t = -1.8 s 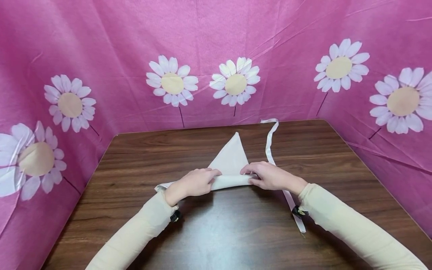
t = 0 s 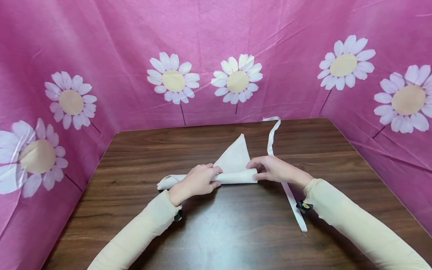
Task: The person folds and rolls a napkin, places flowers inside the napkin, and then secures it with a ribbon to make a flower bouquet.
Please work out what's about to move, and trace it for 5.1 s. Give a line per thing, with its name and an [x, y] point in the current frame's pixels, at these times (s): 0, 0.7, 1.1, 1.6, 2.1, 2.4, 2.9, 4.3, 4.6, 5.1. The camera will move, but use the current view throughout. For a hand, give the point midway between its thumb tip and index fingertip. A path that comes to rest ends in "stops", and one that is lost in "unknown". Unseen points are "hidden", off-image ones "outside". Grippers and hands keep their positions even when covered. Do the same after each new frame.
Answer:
left hand: [226, 181] [222, 171] [220, 170] [228, 178] [227, 180] [226, 178] [227, 181] stops
right hand: [255, 176] [255, 170] [251, 173] [248, 172] [248, 172] [248, 170] [252, 164] [246, 178] [245, 175] [246, 173]

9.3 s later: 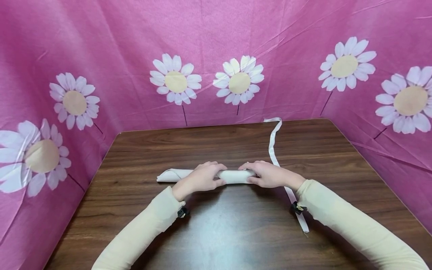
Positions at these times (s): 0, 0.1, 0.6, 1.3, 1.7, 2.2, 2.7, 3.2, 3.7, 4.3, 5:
white cloth napkin: [223, 176] [223, 176] [224, 178] [227, 177] [227, 176] [223, 175] [216, 176] [215, 177] [215, 178] [211, 177] [212, 175]
left hand: [231, 178] [231, 178] [234, 180] [236, 178] [235, 176] [231, 175] [222, 178] [220, 178] [219, 178] [212, 190] [212, 187]
right hand: [248, 177] [248, 176] [249, 174] [252, 184] [251, 179] [252, 173] [252, 173] [250, 179] [250, 180] [242, 171] [235, 177]

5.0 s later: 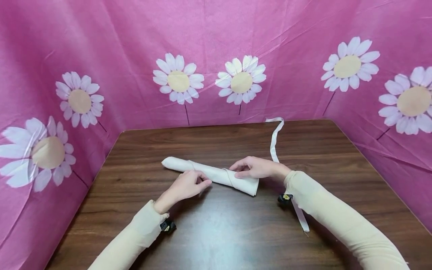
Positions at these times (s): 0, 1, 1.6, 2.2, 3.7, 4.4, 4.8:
white cloth napkin: [213, 174] [227, 171] stops
white ribbon: [274, 154] [274, 154] [274, 154] [274, 154] [273, 155] [266, 149] [260, 143]
left hand: [214, 185] [228, 170] [227, 171] [226, 171] [225, 175] stops
right hand: [236, 176] [234, 174] [232, 175] [242, 169] [279, 161] [270, 153] [265, 147]

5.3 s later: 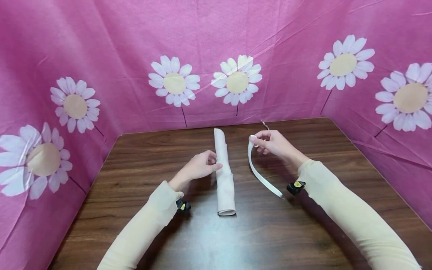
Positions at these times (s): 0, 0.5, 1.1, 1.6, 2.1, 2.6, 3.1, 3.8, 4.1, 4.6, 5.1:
white ribbon: [252, 137] [239, 133] [233, 134] [233, 133] [234, 136] [231, 139] [229, 140] [224, 137] [222, 131] [222, 132] [218, 134]
left hand: [223, 162] [234, 156] [237, 151] [237, 150] [231, 151] [227, 146] [220, 144] [201, 135] [195, 131] [190, 132] [194, 132]
right hand: [256, 141] [243, 135] [237, 134] [238, 134] [240, 136] [239, 135] [237, 135] [251, 142] [258, 134] [260, 135] [243, 136]

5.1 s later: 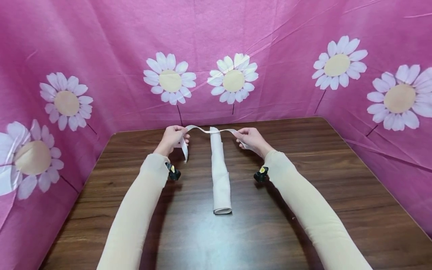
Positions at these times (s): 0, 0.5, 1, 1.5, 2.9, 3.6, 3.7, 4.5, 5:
white ribbon: [214, 132] [215, 127] [218, 129] [219, 129] [223, 141] [211, 160] stops
left hand: [190, 130] [192, 132] [193, 140] [192, 140] [180, 150] [164, 168] [160, 171] [148, 172] [148, 162]
right hand: [239, 135] [239, 130] [238, 138] [238, 138] [248, 143] [269, 162] [273, 163] [289, 161] [287, 154]

